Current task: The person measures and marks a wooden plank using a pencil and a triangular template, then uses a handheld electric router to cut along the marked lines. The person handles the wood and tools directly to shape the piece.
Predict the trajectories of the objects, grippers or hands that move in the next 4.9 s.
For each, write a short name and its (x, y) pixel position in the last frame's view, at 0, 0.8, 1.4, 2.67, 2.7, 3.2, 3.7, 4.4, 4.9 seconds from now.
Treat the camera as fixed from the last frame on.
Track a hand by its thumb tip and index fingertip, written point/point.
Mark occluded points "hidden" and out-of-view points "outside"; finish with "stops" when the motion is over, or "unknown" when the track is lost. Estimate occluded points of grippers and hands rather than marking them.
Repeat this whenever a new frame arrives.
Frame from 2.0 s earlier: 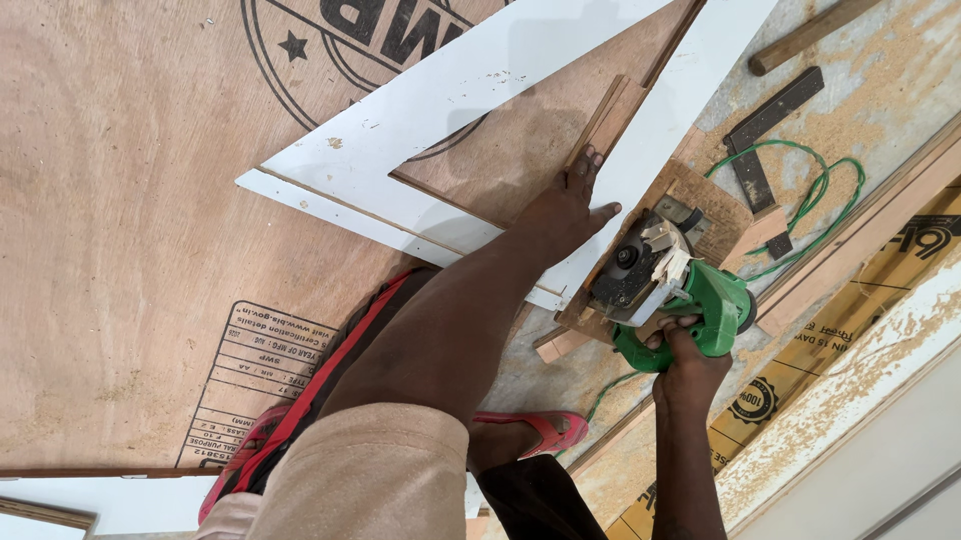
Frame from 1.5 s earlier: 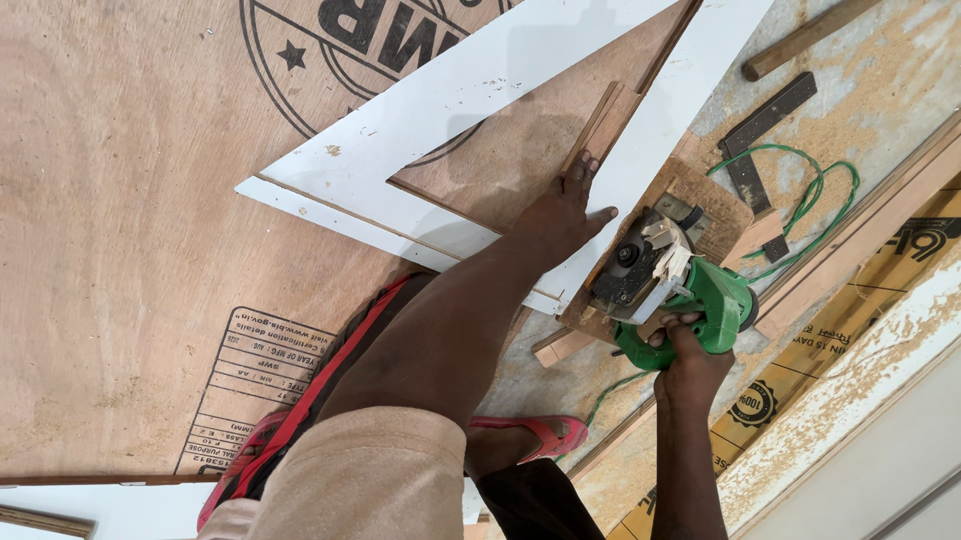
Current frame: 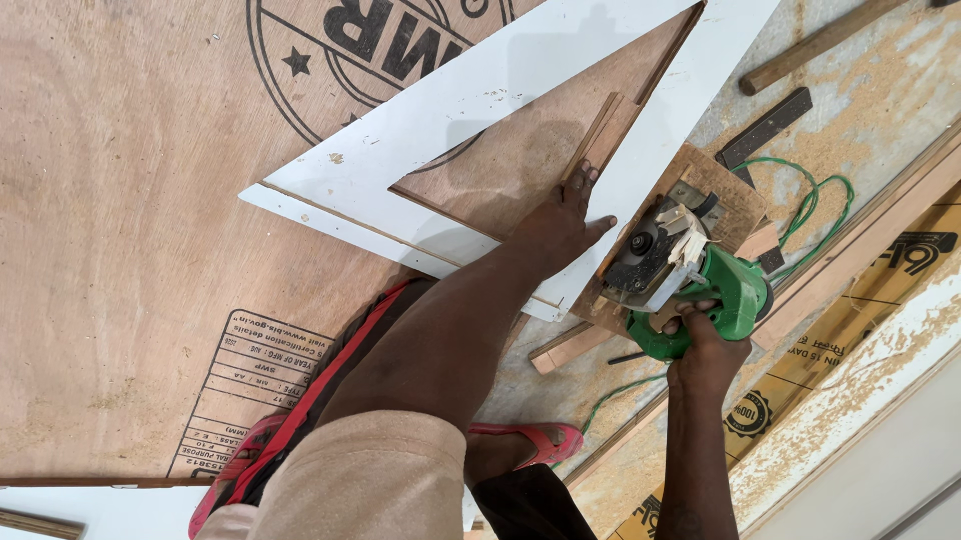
green handheld power saw: (679, 260) (685, 251) (689, 243) (697, 226) (697, 226) (701, 221) (706, 214) (711, 208) (718, 200)
left hand: (581, 232)/(613, 213) (560, 224)/(616, 216) (561, 222)/(614, 215) (573, 227)/(617, 212) (575, 228)/(617, 213) (570, 224)/(616, 214) (592, 233)/(609, 212) (611, 217)/(591, 164) (610, 219)/(589, 166)
right hand: (688, 306)/(703, 301) (695, 296)/(711, 291) (701, 290)/(717, 285) (715, 272)/(733, 267) (715, 272)/(733, 267) (720, 264)/(739, 258) (725, 258)/(746, 250) (731, 250)/(753, 242) (737, 243)/(759, 236)

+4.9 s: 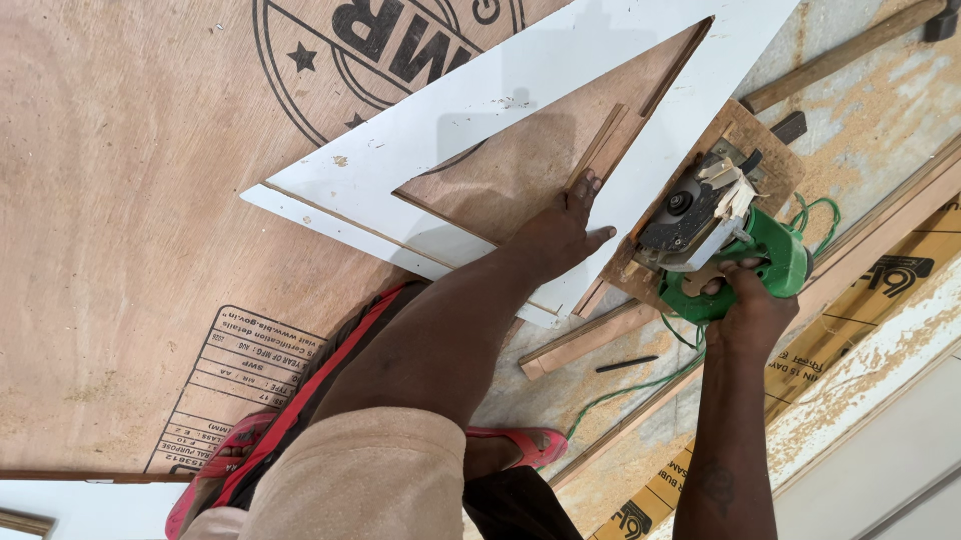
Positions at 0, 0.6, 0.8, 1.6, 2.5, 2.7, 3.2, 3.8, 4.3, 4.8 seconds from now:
green handheld power saw: (716, 220) (723, 211) (726, 206) (788, 222) (690, 420) (674, 420) (664, 412) (658, 405) stops
white triangular template: (500, 152) (502, 152) (501, 151) (536, 154) (633, 217) (640, 225) (621, 198) (631, 209) (611, 141) (513, 106)
small rectangular plywood piece: (616, 152) (616, 152) (616, 152) (616, 152) (616, 152) (616, 152) (616, 152) (616, 152) (616, 152) (583, 208)
left hand: (608, 231)/(589, 177) (609, 232)/(595, 179) (610, 231)/(595, 179) (531, 270)/(619, 231) (576, 294)/(620, 226) (622, 276)/(636, 199) (657, 219)/(675, 136) (651, 206)/(681, 129) (597, 198)/(614, 110) (476, 208)/(503, 147)
right hand: (731, 262)/(752, 256) (740, 254)/(762, 246) (745, 249)/(766, 242) (824, 269)/(836, 258) (633, 432)/(632, 419) (615, 420)/(614, 403) (594, 416)/(596, 399) (546, 322)/(560, 320) (486, 313)/(500, 290) (567, 282)/(571, 278)

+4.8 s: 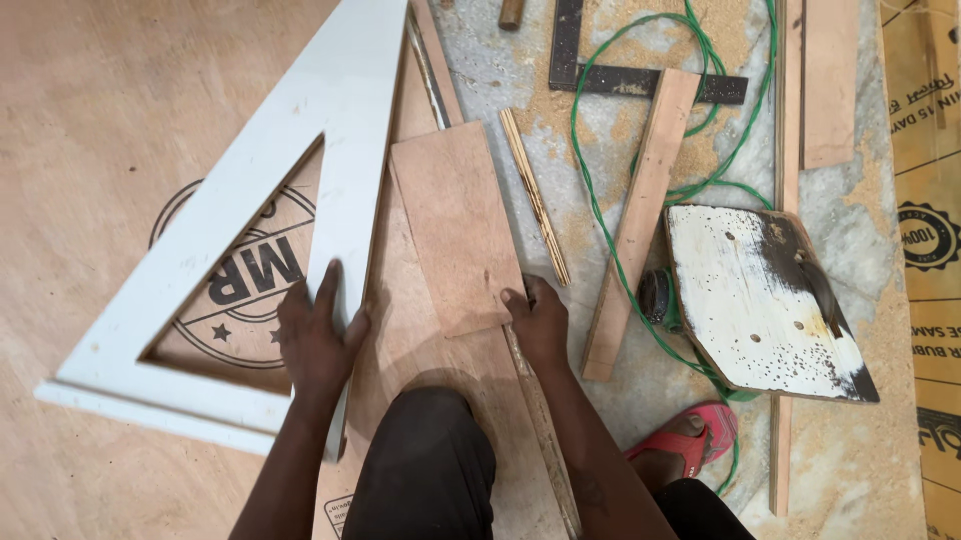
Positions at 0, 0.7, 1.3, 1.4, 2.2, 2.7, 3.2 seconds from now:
white triangular template: (248, 270) (163, 270) (163, 270) (163, 270) (118, 429) (118, 452) outside
black metal try square: (608, 78) (601, 79) (596, 39) (590, 43) (592, 177) (527, 330) (457, 511)
left hand: (366, 316)/(332, 267) (483, 218)/(443, 177) (482, 214)/(445, 176) (480, 216)/(442, 175) (333, 401)/(302, 356) (309, 458)/(294, 392) (239, 456)/(372, 455)
right hand: (506, 291)/(519, 279) (567, 115)/(577, 78) (597, 49)/(614, 16) (626, 23)/outside (592, 217)/(616, 187) (526, 311)/(537, 320) outside

